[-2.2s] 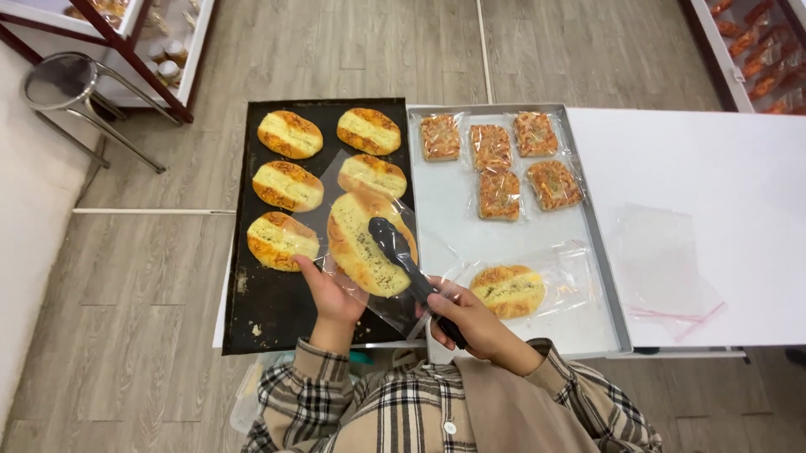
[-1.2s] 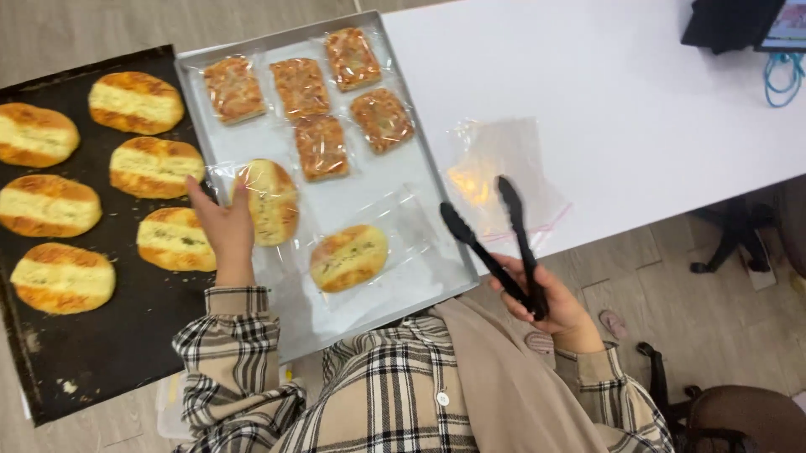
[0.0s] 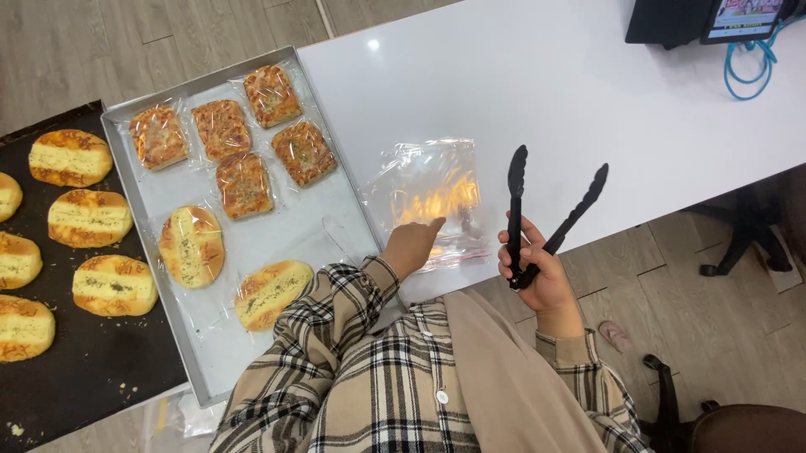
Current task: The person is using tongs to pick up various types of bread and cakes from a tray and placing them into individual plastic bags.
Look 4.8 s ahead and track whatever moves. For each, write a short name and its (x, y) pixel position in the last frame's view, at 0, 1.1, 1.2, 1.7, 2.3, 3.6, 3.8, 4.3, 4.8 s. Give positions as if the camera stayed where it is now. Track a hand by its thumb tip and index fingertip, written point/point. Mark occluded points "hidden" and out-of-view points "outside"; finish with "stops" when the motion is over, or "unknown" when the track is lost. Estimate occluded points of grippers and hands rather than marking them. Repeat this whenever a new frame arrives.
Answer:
black tongs: (539, 224) (517, 214) (514, 213) (497, 196) (371, 193) (122, 311) (120, 337) (124, 332) (129, 339)
clear plastic bag: (428, 201) (429, 201) (428, 201) (412, 202) (307, 234) outside outside outside (8, 315)
left hand: (424, 244)/(440, 221) (444, 236)/(442, 238) (437, 233)/(439, 230) (371, 176)/(368, 172) (221, 342)/(274, 298) outside outside outside (20, 345)/(36, 327)
right hand: (522, 254)/(510, 214) (492, 231)/(505, 215) (489, 230)/(504, 216) (474, 230)/(500, 207) (337, 232)/(342, 195) (151, 342)/(120, 304) (135, 364)/(133, 333) (156, 355)/(145, 333) (152, 356)/(145, 339)

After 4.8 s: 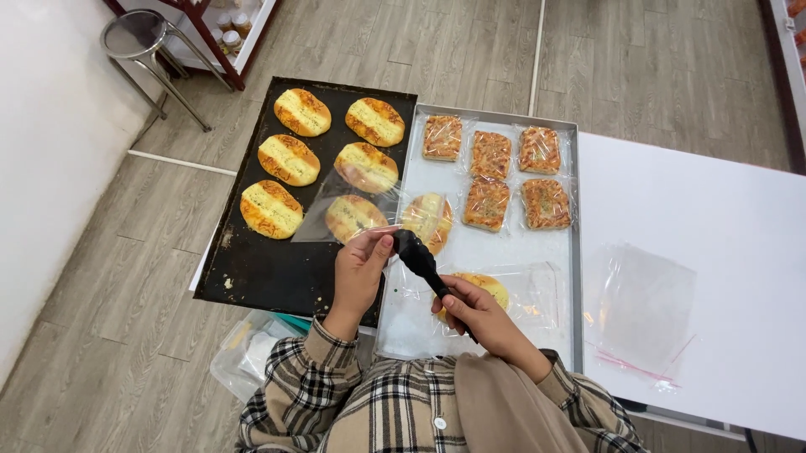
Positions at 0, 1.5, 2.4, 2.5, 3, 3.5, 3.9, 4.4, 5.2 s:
black tongs: (428, 273) (388, 292) (367, 271) (368, 267) (369, 269) (327, 254) (330, 255) (305, 275) (357, 272)
oval cheese bread: (356, 220) (356, 220) (356, 220) (353, 220) (347, 222) (328, 224) (323, 215) (280, 246) (347, 238)
clear plastic bag: (353, 208) (340, 268) (119, 258) (117, 250) (147, 234) (143, 233) (162, 216) (236, 191) (340, 246)
left hand: (390, 236)/(395, 229) (318, 250)/(303, 247) (78, 269)/(95, 267) (80, 260)/(95, 258) (109, 239)/(123, 235) (104, 240)/(120, 238) (123, 227)/(148, 224) (189, 182)/(208, 163) (319, 220)/(344, 221)
right hand: (445, 296)/(430, 279) (412, 317)/(412, 271) (370, 270)/(356, 295) (373, 276)/(359, 302) (373, 287)/(358, 308) (327, 266)/(336, 270) (336, 270)/(335, 261) (323, 295)/(313, 278) (368, 296)/(366, 284)

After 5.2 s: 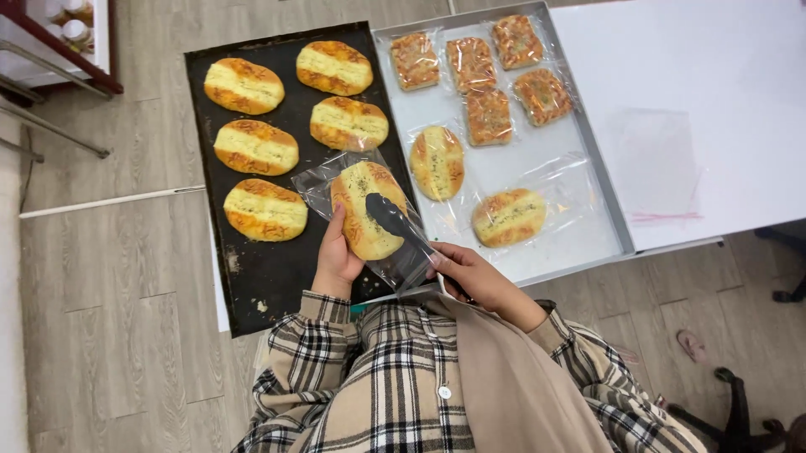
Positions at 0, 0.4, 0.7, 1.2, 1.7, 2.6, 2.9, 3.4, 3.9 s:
black tongs: (409, 239) (579, 258) (716, 256) outside (794, 243) (655, 116) (589, 133) (561, 78) (532, 49)
oval cheese bread: (369, 210) (464, 185) (540, 183) (557, 177) stops
clear plastic bag: (371, 220) (474, 191) (548, 194) (566, 186) stops
clear plastic bag: hidden hidden hidden (646, 165) (654, 161) (591, 165) (488, 196) (521, 154) (411, 214)
left hand: (339, 202)/(360, 193) (454, 174)/(463, 173) (558, 167)/(521, 169) (642, 220)/(656, 190) (635, 201)/(635, 206) (597, 196)/(599, 196) (509, 214)/(534, 213) (490, 282)/(466, 206) (402, 241)/(400, 242)
right hand: (436, 257)/(421, 247) (616, 271)/(578, 273) (777, 277)/(696, 259) outside outside/(764, 244) (641, 160)/(621, 139) (573, 184)/(557, 158) (574, 164)/(559, 108) (508, 151)/(509, 95)

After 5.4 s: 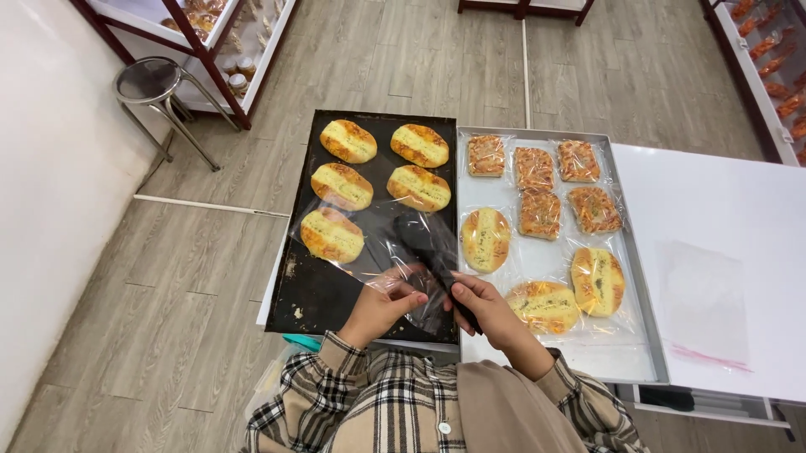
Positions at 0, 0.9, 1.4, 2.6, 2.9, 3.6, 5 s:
black tongs: (437, 267) (391, 287) (448, 250) (442, 214) (441, 225) (424, 219) (391, 280)
oval cheese bread: (418, 189) (418, 189) (418, 189) (411, 186) (413, 186) (409, 184) (359, 233)
clear plastic bag: (378, 252) (362, 269) (241, 281) (244, 288) (238, 288) (239, 280) (369, 237)
left hand: (426, 297)/(420, 267) (331, 241)/(318, 239) (190, 288)/(205, 287) (189, 291)/(209, 288) (184, 293)/(203, 289) (183, 287)/(204, 278) (322, 237)/(342, 217)
right hand: (455, 284)/(438, 273) (407, 321)/(405, 274) (451, 256)/(442, 272) (442, 219)/(438, 237) (445, 231)/(438, 246) (429, 222)/(422, 240) (413, 312)/(407, 287)

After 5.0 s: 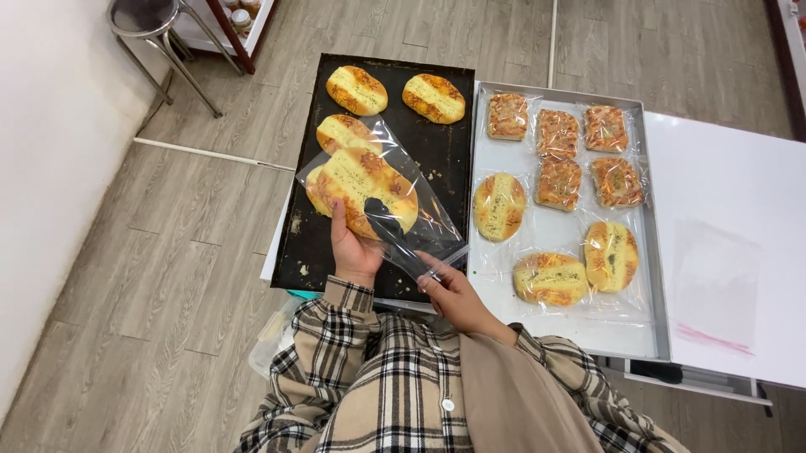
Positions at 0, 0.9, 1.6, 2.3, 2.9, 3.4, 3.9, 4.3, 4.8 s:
black tongs: (401, 245) (680, 302) outside outside outside (689, 229) (696, 249) (699, 236) outside
oval cheese bread: (369, 194) (504, 240) (549, 231) stops
clear plastic bag: (380, 199) (512, 252) (562, 239) stops
clear plastic bag: hidden hidden (744, 283) (721, 279) (731, 271) (651, 290) (633, 288) (606, 277) (713, 290)
white paper tissue: hidden hidden hidden hidden hidden hidden outside outside (328, 451)
left hand: (332, 196)/(352, 175) (492, 227)/(495, 225) (688, 322)/(695, 289) (689, 332)/(691, 321) (691, 249)/(687, 239) (643, 282)/(649, 260) (598, 303)/(614, 276) (555, 303)/(522, 261) outside/(331, 433)
right hand: (422, 279)/(417, 253) (701, 335)/(654, 312) outside outside outside/(791, 311) (635, 288)/(658, 242) (626, 284)/(664, 249) (627, 274)/(659, 243) (777, 299)/outside

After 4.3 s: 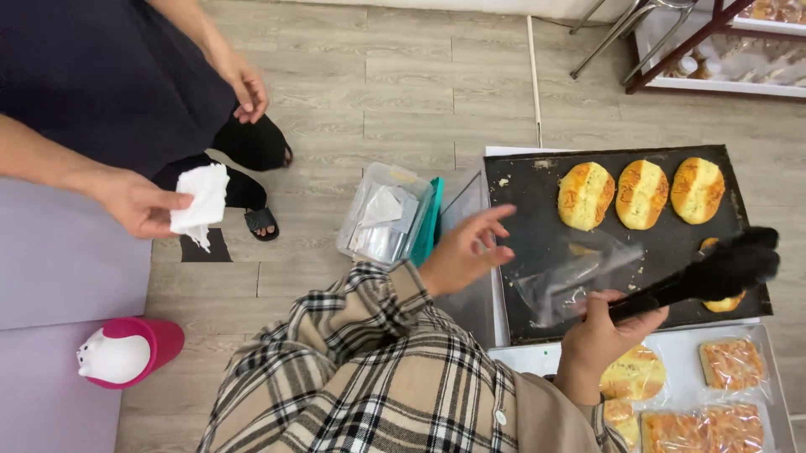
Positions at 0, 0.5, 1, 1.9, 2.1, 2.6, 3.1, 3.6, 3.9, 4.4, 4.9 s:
black tongs: (693, 279) (768, 431) outside outside stops
clear plastic bag: (577, 277) (675, 365) (699, 379) outside stops
white paper tissue: (199, 199) (255, 233) (426, 243) (725, 320) (711, 334) (710, 350) (720, 360) (713, 321) (712, 330) (720, 348) (736, 344)
left hand: (511, 251)/(511, 210) (260, 236)/(266, 227) (434, 260)/(408, 234) (662, 302)/(675, 330) (675, 307)/(707, 327) (634, 299)/(648, 313) (666, 340)/(702, 283) (667, 308)/(662, 313) (669, 318)/(674, 307) (666, 343)/(660, 296) (689, 344)/(700, 322)
right hand: (600, 294)/(652, 285) (738, 419)/(784, 415) (722, 425)/(785, 437) (758, 371)/(681, 315) (663, 326)/(652, 313) (700, 353)/(690, 340) (686, 349)/(671, 331) (687, 313)/(673, 318) (678, 324)/(684, 311) (711, 355)/(693, 363) (689, 343)/(693, 334)

